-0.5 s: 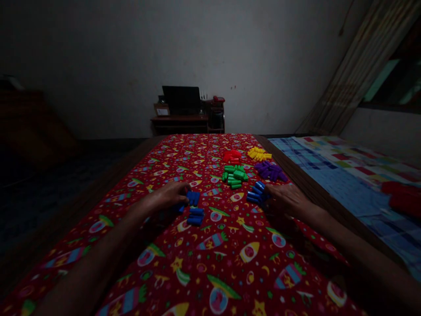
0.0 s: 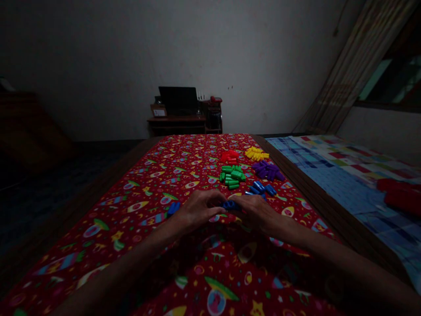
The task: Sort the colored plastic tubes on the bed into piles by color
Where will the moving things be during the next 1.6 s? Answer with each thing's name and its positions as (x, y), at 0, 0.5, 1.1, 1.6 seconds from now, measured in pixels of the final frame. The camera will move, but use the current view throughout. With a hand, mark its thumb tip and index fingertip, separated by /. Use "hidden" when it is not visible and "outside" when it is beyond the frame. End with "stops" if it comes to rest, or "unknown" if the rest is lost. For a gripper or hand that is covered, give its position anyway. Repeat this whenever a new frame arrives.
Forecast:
blue plastic tube block: (230, 205) (269, 191) (270, 191) hidden
blue plastic tube block: (199, 213) (204, 207) (238, 219) (267, 192)
left hand: (223, 209)/(225, 203) (207, 216)/(206, 210) (230, 214)/(232, 211) (180, 206)/(184, 201)
right hand: (236, 212)/(229, 206) (273, 198)/(276, 200) (242, 211)/(237, 211) (264, 182)/(259, 183)

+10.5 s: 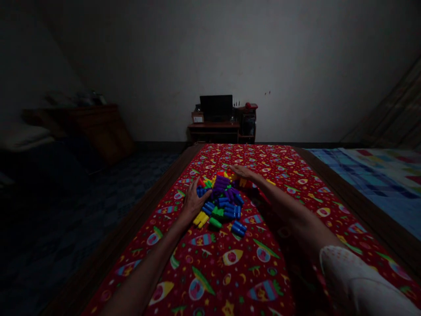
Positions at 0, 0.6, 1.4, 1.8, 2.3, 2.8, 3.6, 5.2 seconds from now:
left hand: (210, 190)/(201, 178) (217, 195)/(219, 193) (193, 187)/(190, 180) (205, 184)/(202, 176) (208, 168)/(209, 167) (225, 176)/(229, 175) (217, 237)/(217, 206) (205, 206)/(194, 185)
right hand: (227, 166)/(228, 171) (226, 202)/(223, 194) (248, 174)/(247, 170) (232, 193)/(227, 189) (242, 167)/(240, 169) unknown

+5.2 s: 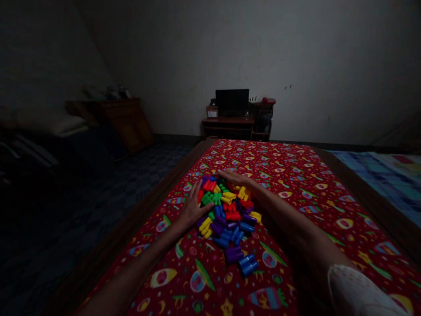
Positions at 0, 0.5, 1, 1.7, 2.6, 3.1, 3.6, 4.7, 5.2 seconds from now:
blue plastic tube block: (248, 264) (248, 264) (248, 264) (235, 263) hidden hidden hidden hidden hidden
red plastic tube block: hidden hidden hidden hidden hidden hidden hidden (263, 214) (273, 217)
left hand: (213, 202)/(203, 180) (223, 172)/(224, 169) (221, 260)/(227, 220) (205, 212)/(207, 193) (189, 202)/(193, 192) (177, 195)/(179, 185) (213, 165)/(212, 163) (198, 201)/(198, 192) (262, 185)/(266, 177)
right hand: (217, 171)/(212, 180) (244, 180)/(237, 177) (262, 260)/(252, 217) (233, 274)/(218, 239) (346, 205)/(339, 205) (344, 208)/(337, 206) (344, 207)/(336, 204) (343, 207)/(334, 204) (343, 207)/(333, 205)

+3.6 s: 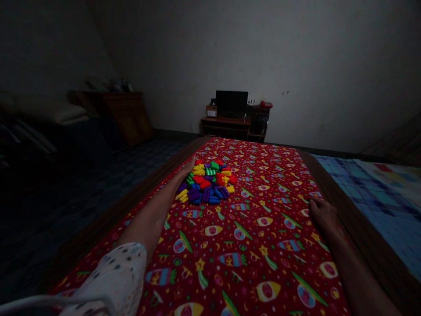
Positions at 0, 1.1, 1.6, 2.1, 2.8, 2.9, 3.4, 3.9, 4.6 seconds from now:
yellow plastic tube block: hidden hidden (246, 225) (245, 226) (245, 226) (245, 226) (245, 226) (249, 220) (253, 207)
red plastic tube block: hidden (245, 205) (249, 205) (259, 202) stops
left hand: (204, 159)/(204, 157) (186, 188)/(188, 181) (240, 176)/(247, 171) (240, 155)/(241, 159) (221, 174)/(224, 167) (203, 179)/(203, 171) (194, 181)/(193, 170) (249, 209)/(257, 196) (235, 179)/(241, 173)

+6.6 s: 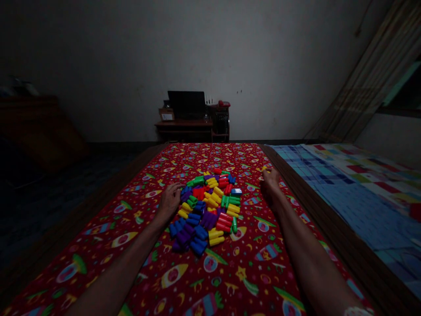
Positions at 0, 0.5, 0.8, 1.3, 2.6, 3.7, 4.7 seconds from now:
yellow plastic tube block: (254, 171) (265, 171) stops
yellow plastic tube block: (218, 192) (218, 192) (248, 171) (269, 176) stops
yellow plastic tube block: (216, 197) (216, 197) (216, 197) (216, 197) (215, 195) (261, 179) (261, 179)

